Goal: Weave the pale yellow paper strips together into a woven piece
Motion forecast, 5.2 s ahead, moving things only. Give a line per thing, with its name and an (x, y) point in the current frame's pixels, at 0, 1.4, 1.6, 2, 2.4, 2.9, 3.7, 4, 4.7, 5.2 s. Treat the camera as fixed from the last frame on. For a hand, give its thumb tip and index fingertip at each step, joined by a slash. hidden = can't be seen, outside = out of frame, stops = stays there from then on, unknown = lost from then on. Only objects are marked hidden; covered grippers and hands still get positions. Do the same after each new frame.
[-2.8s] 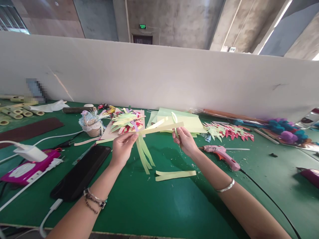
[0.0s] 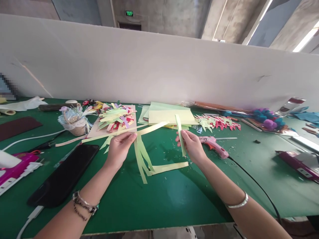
folded pale yellow-green paper strip: (180, 135) (184, 134) (183, 135) (181, 136) (178, 139) stops
right hand: (182, 130)/(176, 134) (186, 130)/(180, 135) (184, 130)/(179, 135) (182, 131)/(178, 137) (178, 133)/(173, 138) stops

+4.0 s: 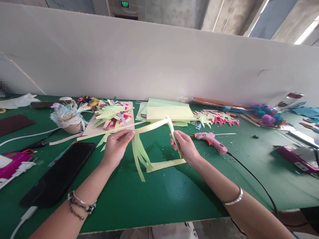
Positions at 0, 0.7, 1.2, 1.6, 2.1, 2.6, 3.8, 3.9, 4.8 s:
bunch of interwoven pale yellow-green paper strips: (137, 135) (136, 134) (138, 135) (137, 134) (142, 138) (146, 143) (156, 152) (156, 152) (154, 155)
folded pale yellow-green paper strip: (175, 137) (175, 136) (174, 136) (176, 135) (180, 135) (180, 136) (160, 142) (160, 143) (159, 148)
left hand: (135, 133)/(135, 133) (135, 132)/(135, 133) (136, 133)/(136, 133) (136, 133)/(135, 135) (141, 137)/(142, 138) (147, 140)/(148, 140) (157, 149)/(157, 151) stops
right hand: (175, 131)/(170, 137) (176, 130)/(171, 136) (175, 131)/(172, 137) (176, 130)/(172, 135) (176, 132)/(176, 134) (175, 130)/(178, 139) (160, 145)/(159, 145) (161, 146)/(158, 147) (158, 150)/(149, 150)

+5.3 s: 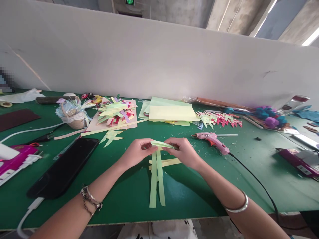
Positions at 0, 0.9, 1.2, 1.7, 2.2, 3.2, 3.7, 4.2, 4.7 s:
bunch of interwoven pale yellow-green paper strips: (157, 153) (156, 157) (155, 157) (151, 164) (149, 161) (146, 153) stops
folded pale yellow-green paper strip: (162, 145) (162, 148) (162, 148) (163, 151) (167, 148) (181, 137) (177, 136) (177, 137) (174, 135)
left hand: (159, 147)/(159, 148) (163, 151)/(160, 155) (162, 151)/(157, 156) (164, 155)/(164, 151) (161, 150)/(158, 155) (157, 142)/(157, 146) (156, 141)/(156, 145) stops
right hand: (165, 148)/(162, 151) (166, 150)/(163, 153) (165, 150)/(164, 153) (167, 152)/(165, 155) (169, 150)/(168, 149) (179, 128)/(174, 137) (177, 130)/(176, 141) (176, 130)/(173, 141) (174, 134)/(173, 141)

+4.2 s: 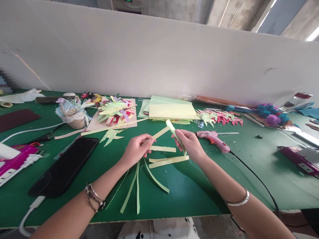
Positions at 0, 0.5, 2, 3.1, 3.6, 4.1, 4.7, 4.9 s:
bunch of interwoven pale yellow-green paper strips: (145, 153) (144, 153) (144, 150) (146, 150) (151, 151) stops
folded pale yellow-green paper strip: (176, 136) (174, 134) (163, 147) (164, 165) (165, 172) (162, 176) (163, 169) (164, 168)
left hand: (155, 139)/(155, 143) (154, 139)/(155, 143) (154, 137)/(154, 137) (157, 140)/(157, 137) (161, 145)/(161, 151) (158, 144)/(157, 151) (149, 137)/(154, 153) (148, 141)/(152, 144)
right hand: (176, 129)/(172, 139) (174, 132)/(173, 140) (163, 145)/(166, 155) (159, 147)/(163, 155) (162, 139)/(166, 149) (166, 136)/(172, 143) (171, 132)/(177, 141) (174, 131)/(180, 143)

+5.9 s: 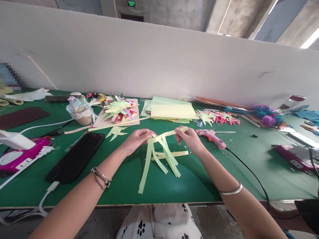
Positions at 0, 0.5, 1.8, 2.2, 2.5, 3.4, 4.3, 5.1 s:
bunch of interwoven pale yellow-green paper strips: (157, 142) (158, 138) (143, 122) (148, 148) (159, 158) (160, 157) stops
left hand: (154, 133)/(150, 140) (151, 132)/(159, 129) (134, 114)/(136, 117) (143, 134)/(144, 137) (158, 152)/(155, 155) (156, 150)/(156, 151) (159, 154)/(157, 153) (160, 154)/(158, 154)
right hand: (175, 128)/(179, 140) (178, 126)/(180, 137) (166, 103)/(170, 113) (185, 124)/(185, 140) (183, 142)/(186, 154) (165, 153)/(162, 147) (159, 151)/(160, 153) (158, 149)/(160, 153)

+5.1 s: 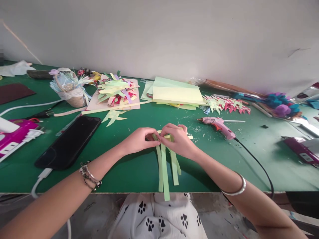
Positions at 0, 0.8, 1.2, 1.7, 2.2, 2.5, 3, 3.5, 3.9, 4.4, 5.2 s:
left hand: (162, 143)/(160, 142) (160, 134)/(159, 136) (160, 134)/(158, 137) (160, 134)/(161, 135) (159, 132)/(160, 137) (159, 134)/(162, 135) (159, 135)/(165, 132) (161, 131)/(160, 135) (166, 138)/(159, 143) (167, 138)/(159, 144) (165, 136)/(163, 139)
right hand: (160, 137)/(163, 141) (165, 141)/(164, 143) (164, 142)/(163, 144) (164, 141)/(164, 144) (164, 143)/(165, 145) (166, 142)/(165, 145) (164, 141)/(164, 144) (164, 138)/(164, 142) (163, 136)/(163, 133) (164, 137)/(165, 140) (168, 136)/(168, 141)

